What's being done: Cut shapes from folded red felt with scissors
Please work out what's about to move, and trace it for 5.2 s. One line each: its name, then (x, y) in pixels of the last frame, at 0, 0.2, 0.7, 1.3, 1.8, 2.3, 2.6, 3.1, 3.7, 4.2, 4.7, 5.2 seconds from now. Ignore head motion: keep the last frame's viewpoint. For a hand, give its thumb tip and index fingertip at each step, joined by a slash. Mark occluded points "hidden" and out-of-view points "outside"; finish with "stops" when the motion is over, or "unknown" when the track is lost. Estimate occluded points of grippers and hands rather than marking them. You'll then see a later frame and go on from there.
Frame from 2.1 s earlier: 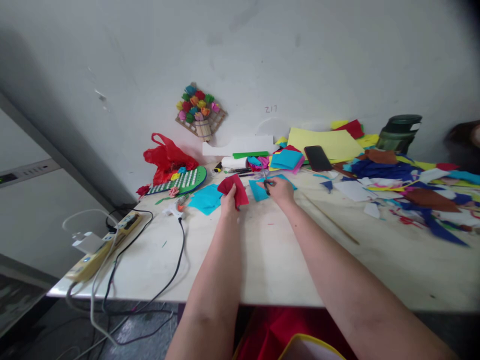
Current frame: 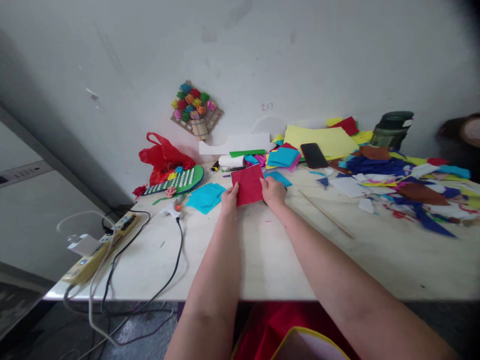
red felt square: (248, 185) (248, 186) (246, 188) (246, 187) (249, 187) (251, 183) (252, 183) (255, 186) (255, 184) stops
left hand: (239, 182)/(241, 185) (233, 181)/(237, 186) (229, 180)/(231, 185) (230, 182)/(231, 186) (238, 184)/(236, 183) (246, 189)/(234, 179) (245, 187)/(241, 178) (247, 183)/(248, 186) (248, 184)/(249, 187) (254, 190)/(254, 187) stops

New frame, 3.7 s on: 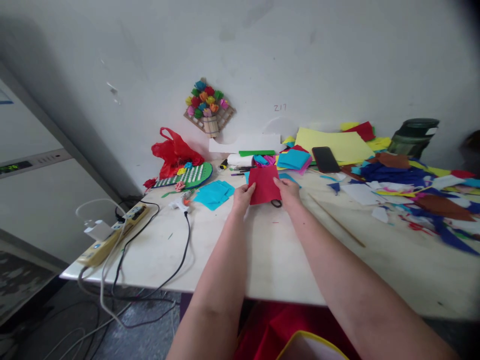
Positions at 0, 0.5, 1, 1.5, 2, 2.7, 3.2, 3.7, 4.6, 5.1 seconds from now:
blue felt square: hidden hidden hidden hidden (236, 180) (217, 192) stops
left hand: (257, 184)/(257, 187) (264, 190)/(263, 187) (264, 189)/(263, 186) (263, 186)/(263, 186) (240, 185)/(238, 182) (212, 193)/(211, 193) (213, 198)/(210, 191) (213, 206)/(216, 196) (204, 195)/(204, 193) unknown

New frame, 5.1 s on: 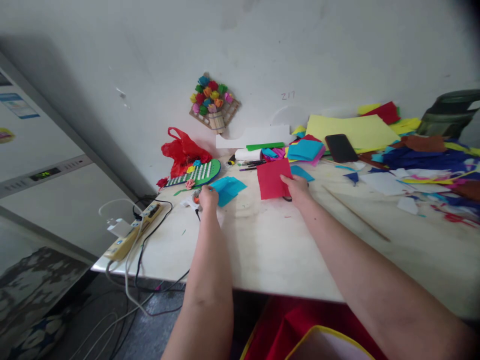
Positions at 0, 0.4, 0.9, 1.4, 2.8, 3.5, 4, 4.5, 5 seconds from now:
red felt square: (274, 179) (274, 180) (274, 179) (274, 180) (278, 176) (272, 178) (256, 177) stops
black-handled scissors: (287, 198) (287, 198) (287, 198) (287, 198) (287, 198) (287, 198) (287, 198) (285, 183) (289, 180)
right hand: (280, 176)/(281, 174) (280, 176)/(281, 175) (280, 176)/(281, 175) (280, 175)/(281, 174) (285, 172)/(286, 171) (278, 175)/(278, 174) (294, 173)/(292, 176) (289, 190)/(290, 183) (294, 188)/(292, 184)

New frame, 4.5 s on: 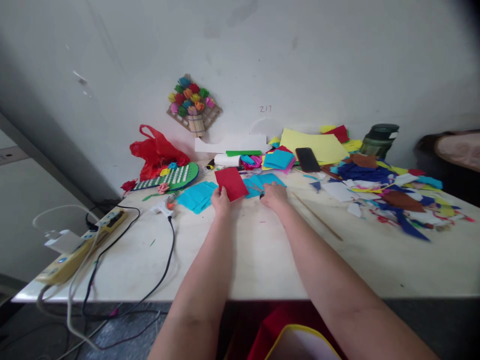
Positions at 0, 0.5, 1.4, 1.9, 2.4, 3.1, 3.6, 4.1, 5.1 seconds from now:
red felt square: (232, 183) (235, 184) (234, 183) (228, 183) (227, 183) (228, 184) (235, 186) (242, 190) (250, 199)
black-handled scissors: (261, 191) (265, 188) (298, 184) (300, 191) stops
left hand: (224, 185)/(227, 187) (228, 186)/(230, 187) (226, 186)/(228, 186) (221, 186)/(222, 187) (219, 187)/(220, 189) (221, 188)/(222, 188) (229, 185)/(227, 185) (232, 190)/(229, 187) (253, 197)/(245, 189)
right hand: (264, 196)/(265, 189) (269, 195)/(267, 191) (299, 190)/(300, 190) (253, 194)/(258, 192) (255, 194)/(253, 194) (278, 184)/(289, 172) (264, 195)/(265, 192) (267, 189)/(268, 187) (262, 193)/(266, 188)

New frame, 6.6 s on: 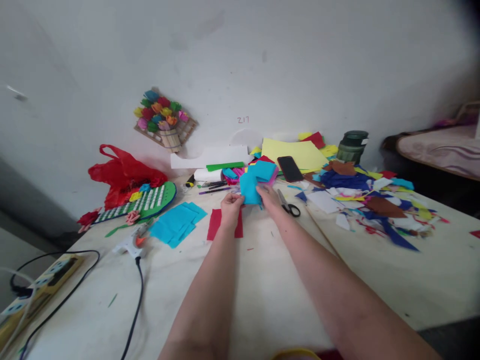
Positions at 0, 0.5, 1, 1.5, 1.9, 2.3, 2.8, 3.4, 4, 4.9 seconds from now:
long folded blue felt piece: (251, 188) (249, 189) (256, 177) (262, 167) (252, 168) stops
folded yellow felt piece: hidden hidden hidden hidden hidden (252, 180) (252, 180) (252, 180) (251, 177) (242, 175)
left hand: (245, 196)/(239, 199) (238, 196)/(233, 200) (235, 193)/(234, 197) (234, 192)/(235, 196) (234, 192)/(236, 196) (236, 192)/(237, 196) (235, 192)/(238, 196) (237, 192)/(239, 196) (237, 192)/(239, 197) (230, 184)/(239, 188)

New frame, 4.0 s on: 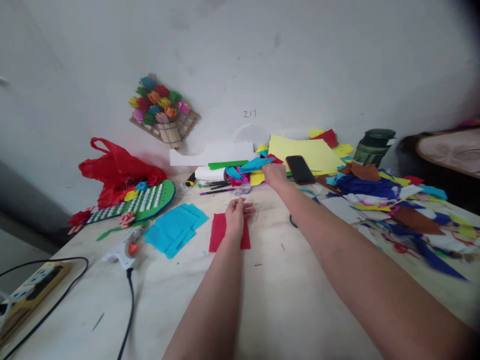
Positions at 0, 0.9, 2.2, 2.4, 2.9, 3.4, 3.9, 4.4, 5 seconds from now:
black-handled scissors: (293, 220) hidden (308, 204) (316, 208) stops
folded yellow felt piece: (257, 178) (249, 177) (224, 222) (224, 223) (217, 221) (225, 220) (239, 224) (247, 229) (253, 227)
left hand: (243, 195)/(245, 201) (236, 186)/(245, 191) (224, 218)/(220, 212) (223, 217)/(220, 212) (217, 217)/(216, 211) (224, 214)/(223, 210) (235, 215)/(238, 214) unknown
right hand: (265, 171)/(263, 174) (266, 175)/(261, 170) (284, 207)/(288, 197) (275, 209)/(279, 195) (258, 234)/(259, 213) (265, 202)/(267, 208) (251, 217)/(250, 219) (244, 227)/(245, 223) (249, 220)/(252, 216)

